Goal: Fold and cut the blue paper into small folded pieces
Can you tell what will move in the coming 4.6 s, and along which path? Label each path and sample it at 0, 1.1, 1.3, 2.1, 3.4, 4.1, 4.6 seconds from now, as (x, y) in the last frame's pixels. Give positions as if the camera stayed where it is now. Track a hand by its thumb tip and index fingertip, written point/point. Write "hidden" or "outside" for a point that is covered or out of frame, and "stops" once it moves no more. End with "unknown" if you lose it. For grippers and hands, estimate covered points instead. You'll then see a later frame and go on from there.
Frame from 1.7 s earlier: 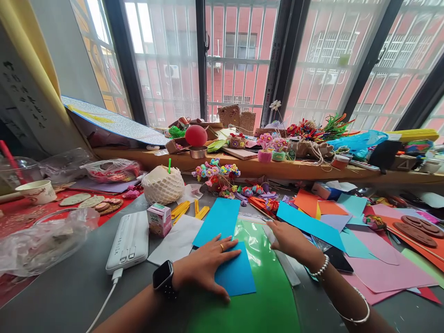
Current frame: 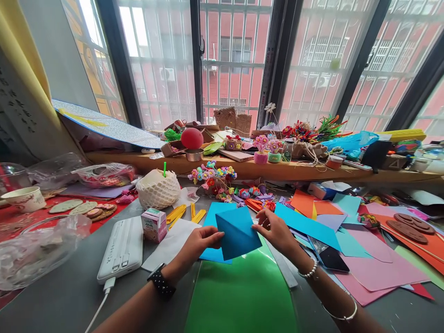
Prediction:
blue paper piece: (238, 232) (225, 245) (224, 243) (235, 215) (256, 217) (262, 210) (263, 211)
left hand: (227, 233)/(220, 241) (228, 249)/(232, 241) (229, 249)/(232, 244) (213, 221)/(213, 223) (240, 203)/(241, 203) (251, 206)/(250, 206) (255, 208)/(251, 212)
right hand: (252, 225)/(255, 223) (228, 274)/(223, 236) (229, 266)/(222, 236) (267, 207)/(273, 190) (260, 205)/(254, 202) (261, 204)/(256, 204) (264, 207)/(257, 207)

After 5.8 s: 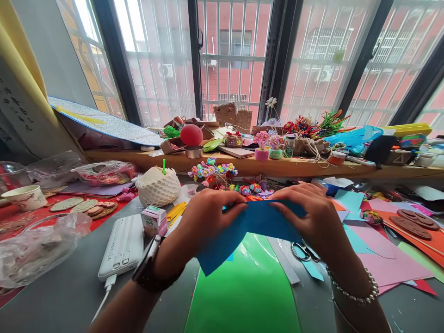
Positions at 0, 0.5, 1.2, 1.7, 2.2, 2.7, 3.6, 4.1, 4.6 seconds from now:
blue paper piece: (248, 225) (258, 245) (252, 225) (248, 218) (255, 221) (254, 225) (224, 249) stops
left hand: (246, 208)/(246, 208) (250, 212)/(247, 217) (248, 205)/(245, 207) (242, 196)/(239, 199) (247, 213)/(243, 216) (249, 213)/(242, 221) (209, 230)/(210, 224) (204, 225)/(206, 219) (199, 225)/(204, 218)
right hand: (272, 205)/(270, 203) (297, 197)/(298, 198) (289, 190)/(292, 193) (287, 193)/(284, 190) (289, 192)/(290, 194) (285, 189)/(284, 193) (266, 238)/(270, 234) stops

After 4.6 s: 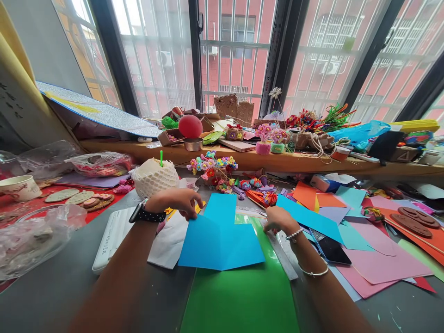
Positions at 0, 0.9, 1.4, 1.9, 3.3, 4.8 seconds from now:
blue paper piece: (222, 245) (230, 256) (231, 255) (234, 250) (225, 247) (224, 250)
small clear patterned ruler: (285, 248) (282, 250) (273, 238) (260, 219) (239, 248) (239, 253)
left hand: (196, 219)/(202, 212) (207, 221)/(213, 215) (209, 219)/(214, 214) (213, 216)/(217, 212) (211, 222)/(216, 216) (231, 221)/(229, 222)
right hand: (267, 232)/(267, 226) (269, 220)/(268, 220) (260, 208)/(266, 213) (258, 208)/(255, 213) (243, 264)/(237, 230) (239, 271)/(235, 233)

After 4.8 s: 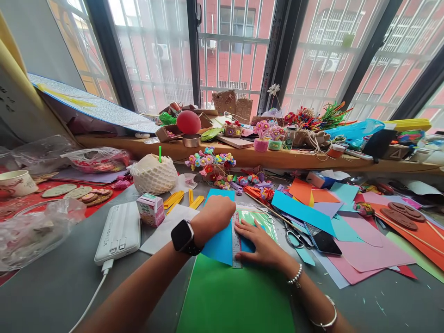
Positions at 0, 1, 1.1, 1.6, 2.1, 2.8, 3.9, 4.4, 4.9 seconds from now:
blue paper piece: (222, 242) (221, 243) (220, 239) (234, 236) (232, 234) (237, 235) (226, 238) (245, 242) (235, 241)
small clear patterned ruler: (237, 240) (237, 241) (238, 239) (240, 243) (238, 242) (238, 245) (237, 243) (236, 226) hidden
left hand: (229, 215)/(227, 216) (229, 221)/(220, 220) (219, 224)/(211, 225) (224, 236)/(226, 240) (225, 233)/(228, 232) (235, 238)/(237, 237) (216, 253)/(217, 261) (224, 263)/(232, 258) (222, 257)/(223, 258)
right hand: (236, 261)/(232, 227) (236, 262)/(232, 227) (236, 262)/(232, 227) (236, 260)/(232, 233) (236, 261)/(233, 230) (237, 259)/(235, 237) (238, 266)/(231, 231) (237, 262)/(232, 242) unknown

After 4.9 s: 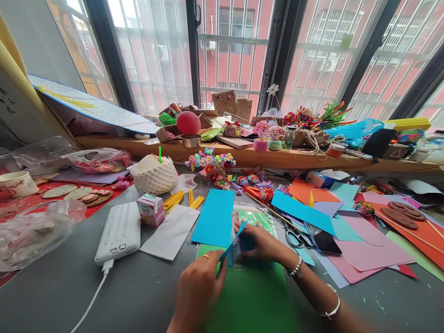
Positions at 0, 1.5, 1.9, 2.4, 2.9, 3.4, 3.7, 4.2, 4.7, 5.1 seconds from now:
blue paper piece: (234, 241) (237, 225) (234, 188) (238, 196) (230, 199) (227, 199) (240, 218) (240, 218) (241, 216) (239, 211)
small clear patterned ruler: hidden (235, 258) (237, 235) stops
left hand: (221, 257)/(222, 258) (227, 244)/(225, 253) (229, 201)/(223, 207) (234, 206)/(228, 212) (232, 204)/(225, 210) (229, 201)/(220, 210) (240, 216)/(232, 223) (241, 216)/(230, 222) (241, 216)/(234, 221) (238, 210)/(234, 216)

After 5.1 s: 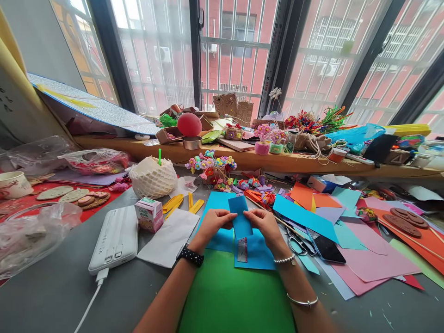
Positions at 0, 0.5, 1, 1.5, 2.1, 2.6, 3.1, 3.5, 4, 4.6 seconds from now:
blue paper piece: (241, 216) (238, 211) (239, 211) (238, 217) (234, 236) (234, 233) (232, 234) (229, 232) (238, 227) (244, 228)
left hand: (241, 216)/(235, 222) (236, 212)/(233, 214) (238, 215)/(234, 216) (242, 225)/(239, 232) (238, 223)/(239, 224) (235, 220)/(235, 224) (235, 224)/(235, 226) (232, 221)/(232, 225) (229, 217)/(228, 222) (230, 217)/(229, 221)
right hand: (244, 213)/(245, 217) (245, 214)/(245, 215) (245, 213)/(247, 218) (247, 211)/(247, 215) (238, 224)/(238, 228) (240, 223)/(237, 226) (240, 224)/(238, 228) (246, 218)/(244, 218) (247, 220)/(247, 223) (246, 221)/(247, 224)

